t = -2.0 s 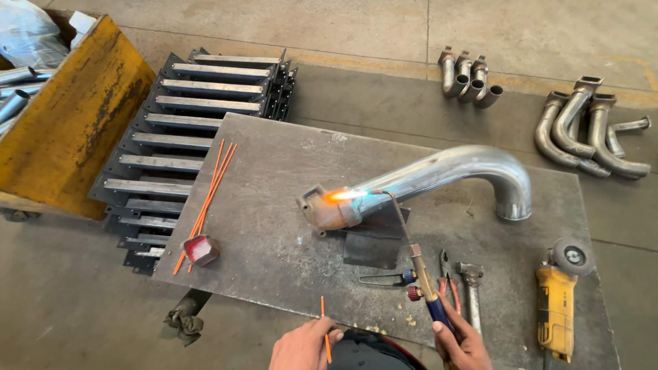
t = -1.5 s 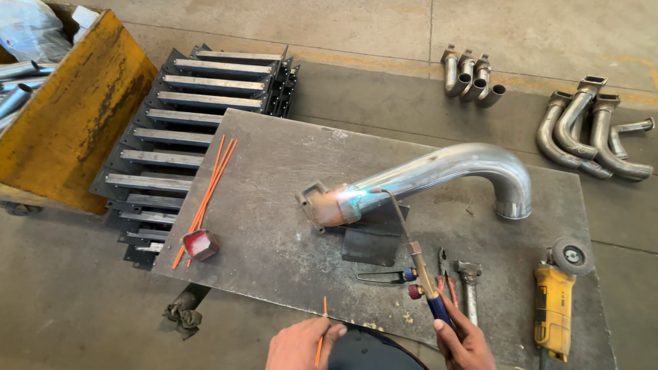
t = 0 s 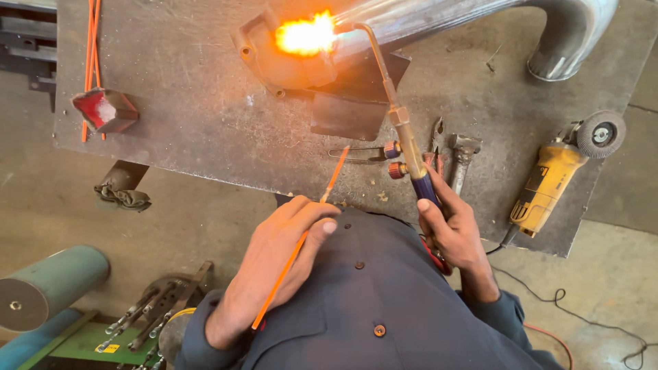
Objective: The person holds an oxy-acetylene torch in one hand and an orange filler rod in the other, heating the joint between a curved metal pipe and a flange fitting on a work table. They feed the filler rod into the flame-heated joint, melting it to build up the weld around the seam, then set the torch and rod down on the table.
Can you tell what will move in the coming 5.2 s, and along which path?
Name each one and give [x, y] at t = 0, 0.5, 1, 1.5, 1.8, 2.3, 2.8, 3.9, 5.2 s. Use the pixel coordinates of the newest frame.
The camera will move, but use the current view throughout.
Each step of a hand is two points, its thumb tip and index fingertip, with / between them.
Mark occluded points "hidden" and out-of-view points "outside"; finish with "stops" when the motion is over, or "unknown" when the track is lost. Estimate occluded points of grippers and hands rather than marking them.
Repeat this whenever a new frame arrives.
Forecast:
brass gas torch with blue handle: [409, 147] [408, 141] [405, 142] [409, 138] [411, 144] [404, 143] [395, 122] [404, 151] [404, 145]
orange filler rod: [302, 238] [357, 181] [315, 194] [319, 192] [342, 184] [339, 180] [336, 166] [337, 183] [331, 177]
left hand: [330, 228]/[331, 217] [367, 166]/[386, 178] [295, 177]/[326, 184] [361, 175]/[370, 159] [401, 176]/[393, 170] [396, 171]/[385, 174] [389, 150]/[381, 154] [396, 172]/[387, 161] [386, 160]/[379, 139]
right hand: [419, 205]/[423, 168] [420, 202]/[427, 162] [416, 200]/[420, 161] [421, 197]/[424, 158] [424, 202]/[426, 164] [419, 196]/[418, 162] [413, 175]/[408, 143] [420, 204]/[419, 169] [420, 198]/[420, 163]

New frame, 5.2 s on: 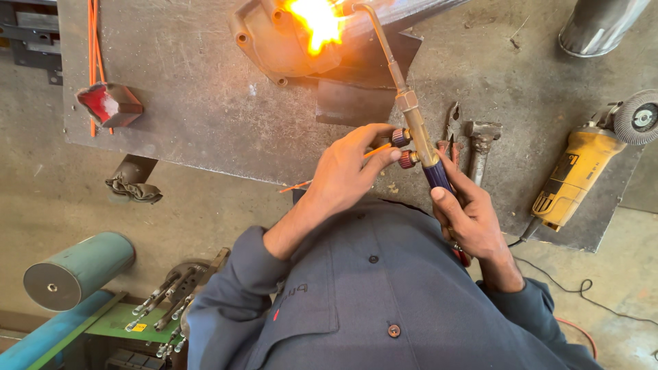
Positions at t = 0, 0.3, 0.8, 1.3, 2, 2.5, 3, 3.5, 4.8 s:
brass gas torch with blue handle: [417, 134] [413, 123] [411, 120] [417, 136] [415, 138] [413, 121] [408, 114] [411, 129] [414, 139]
orange filler rod: [337, 171] [306, 183] [223, 207] [218, 199] [210, 190] [219, 187] [220, 182] [223, 186] [225, 190]
left hand: [397, 152]/[390, 128] [334, 162]/[339, 137] [210, 197]/[218, 181] [184, 214]/[178, 182] [172, 199]/[190, 191] [195, 195]/[206, 187] [194, 188]/[205, 181] [201, 192]/[211, 185] [204, 196]/[218, 189]
right hand: [435, 192]/[436, 153] [429, 181]/[429, 142] [427, 179]/[427, 140] [435, 195]/[436, 156] [430, 196]/[433, 157] [427, 181]/[429, 143] [421, 173]/[424, 135] [427, 188]/[428, 150] [431, 198]/[433, 160]

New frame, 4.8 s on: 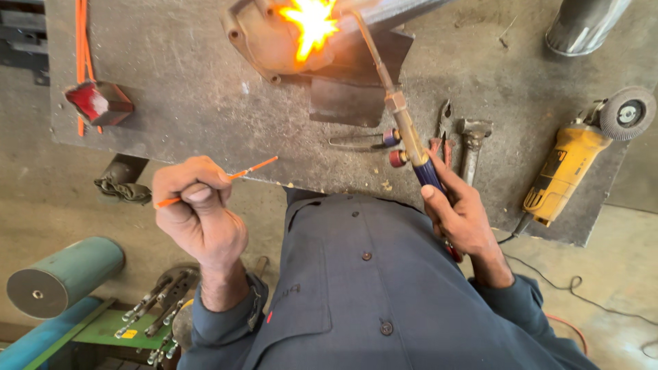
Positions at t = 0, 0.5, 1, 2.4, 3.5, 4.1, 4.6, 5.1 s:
brass gas torch with blue handle: [407, 134] [403, 117] [403, 121] [419, 134] [407, 131] [409, 141] [403, 127] [400, 114]
orange filler rod: [218, 181] [212, 180] [216, 180] [224, 182] [223, 183] [210, 196] [211, 193] [212, 177]
left hand: [197, 186]/[211, 181] [192, 186]/[206, 181] [196, 188]/[210, 181] [210, 182]/[220, 178] [207, 182]/[218, 177] [205, 192]/[215, 192] [179, 215]/[202, 201] [189, 186]/[207, 179]
right hand: [424, 191]/[426, 154] [419, 175]/[420, 137] [419, 180]/[421, 141] [432, 191]/[434, 150] [424, 188]/[425, 149] [426, 197]/[426, 160] [419, 185]/[420, 148] [415, 172]/[415, 133]

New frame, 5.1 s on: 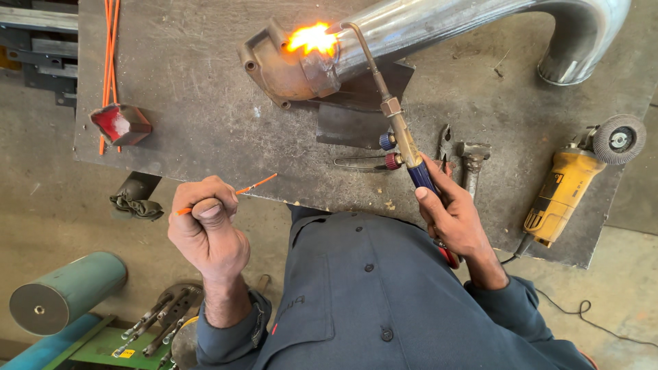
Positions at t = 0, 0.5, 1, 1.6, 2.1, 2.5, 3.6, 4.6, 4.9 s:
brass gas torch with blue handle: [403, 137] [402, 143] [405, 149] [406, 154] [407, 159] [408, 161] [411, 157] [414, 140] [410, 141]
left hand: [208, 202]/[223, 196] [208, 207]/[223, 199] [211, 202]/[224, 196] [217, 203]/[228, 197] [221, 203]/[232, 197] [222, 200]/[233, 194] [226, 209]/[237, 202] [225, 207]/[238, 200] [227, 203]/[239, 196]
right hand: [418, 192]/[418, 155] [419, 198]/[419, 162] [421, 203]/[421, 168] [423, 208]/[425, 173] [424, 212]/[426, 176] [425, 213]/[426, 177] [426, 212]/[427, 176] [429, 196]/[428, 158] [427, 198]/[426, 160]

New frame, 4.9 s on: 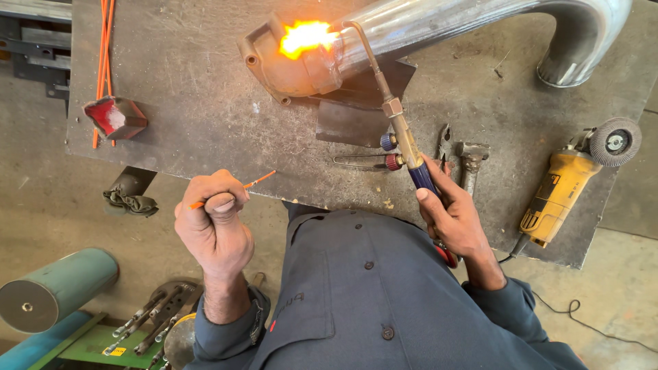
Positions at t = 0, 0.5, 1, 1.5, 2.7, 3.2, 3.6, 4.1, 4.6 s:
brass gas torch with blue handle: [404, 138] [405, 144] [403, 149] [403, 151] [400, 144] [402, 136] [402, 144] [407, 156] [407, 155]
orange filler rod: [234, 190] [233, 190] [233, 189] [233, 188] [225, 185] [224, 188] [224, 190] [224, 195] [220, 196]
left hand: [224, 196]/[236, 190] [223, 198]/[235, 192] [222, 194]/[234, 190] [223, 194]/[235, 188] [217, 194]/[231, 187] [211, 199]/[230, 194] [212, 204]/[229, 195] [212, 207]/[227, 201] [210, 208]/[224, 199]
right hand: [420, 193]/[420, 156] [421, 199]/[422, 162] [419, 203]/[421, 168] [419, 204]/[420, 169] [415, 200]/[418, 163] [414, 192]/[416, 154] [415, 199]/[419, 161] [417, 210]/[423, 171] [419, 210]/[423, 170]

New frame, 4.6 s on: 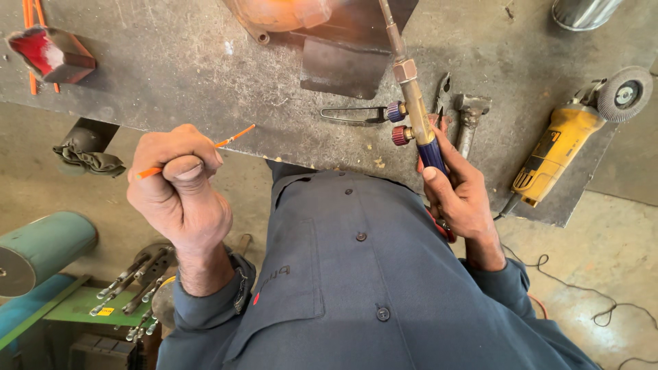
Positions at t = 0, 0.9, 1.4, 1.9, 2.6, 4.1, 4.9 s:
brass gas torch with blue handle: [415, 109] [411, 83] [417, 99] [422, 113] [402, 82] [401, 106] [405, 104]
orange filler rod: [198, 152] [197, 140] [200, 143] [187, 148] [194, 137] stops
left hand: [186, 168]/[204, 156] [189, 150]/[207, 142] [194, 144]/[211, 140] [182, 159]/[209, 150] [182, 159]/[206, 144] stops
right hand: [425, 172]/[431, 127] [421, 150]/[427, 106] [427, 161]/[433, 119] [432, 175]/[438, 131] [413, 147]/[416, 104] [415, 167]/[419, 126] [418, 166]/[422, 124]

